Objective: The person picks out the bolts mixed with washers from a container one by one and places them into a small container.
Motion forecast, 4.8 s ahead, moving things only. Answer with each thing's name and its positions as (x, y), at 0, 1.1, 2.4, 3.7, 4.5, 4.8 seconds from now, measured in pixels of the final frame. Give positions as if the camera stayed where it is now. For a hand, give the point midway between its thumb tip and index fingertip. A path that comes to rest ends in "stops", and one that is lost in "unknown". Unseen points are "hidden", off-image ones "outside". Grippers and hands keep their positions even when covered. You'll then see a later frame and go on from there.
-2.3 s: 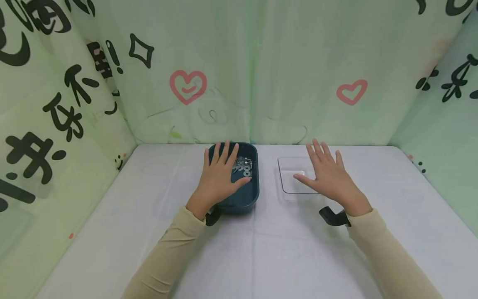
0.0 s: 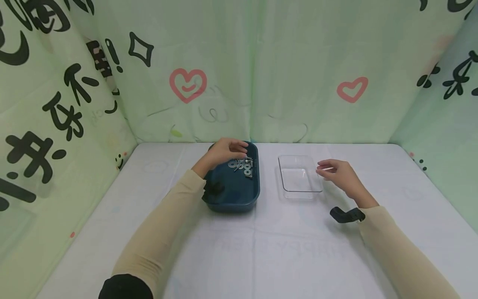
left hand: (253, 151) (257, 162) (256, 175) (255, 180) (259, 179) (259, 178)

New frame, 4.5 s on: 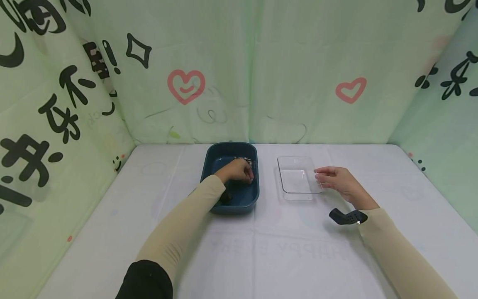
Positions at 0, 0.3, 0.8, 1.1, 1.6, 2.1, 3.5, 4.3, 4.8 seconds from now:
small silver bolt: hidden hidden hidden hidden hidden (250, 161) (286, 160) (293, 162) (295, 165)
left hand: (258, 180) (258, 179) (258, 176) (258, 175) (256, 170) (257, 161) (292, 159) (298, 164) (300, 166)

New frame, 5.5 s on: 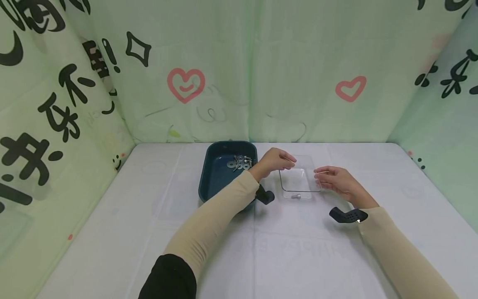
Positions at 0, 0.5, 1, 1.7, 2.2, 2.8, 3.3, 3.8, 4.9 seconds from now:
left hand: (299, 163) (299, 160) (288, 150) (264, 146) (255, 151) (253, 161) (255, 166) (255, 167) (258, 169)

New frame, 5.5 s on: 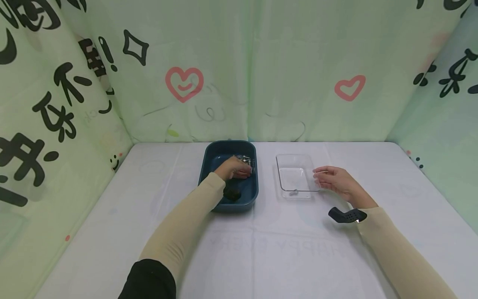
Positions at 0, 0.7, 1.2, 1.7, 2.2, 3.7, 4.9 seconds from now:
small silver bolt: hidden hidden hidden hidden hidden (259, 155) (283, 153)
left hand: (257, 169) (259, 168) (259, 167) (257, 166) (256, 163) (266, 151) (288, 149)

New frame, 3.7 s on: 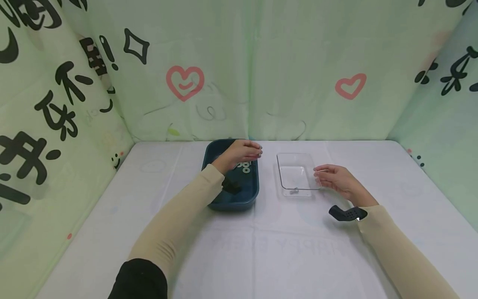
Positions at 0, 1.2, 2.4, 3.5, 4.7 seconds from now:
small silver bolt: (260, 154) (283, 151) (295, 160) hidden (293, 172)
left hand: (267, 150) (289, 148) (301, 159) stops

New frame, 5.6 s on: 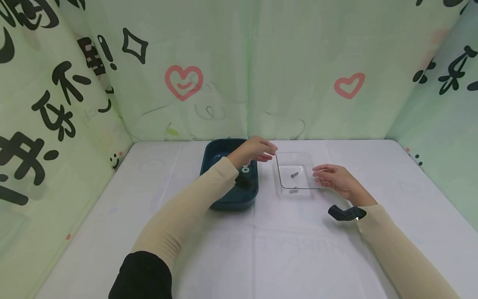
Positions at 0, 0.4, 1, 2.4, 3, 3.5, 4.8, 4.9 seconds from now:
left hand: (281, 150) (271, 148) (255, 150) (243, 160) (246, 161) (247, 162) (252, 168) (253, 169)

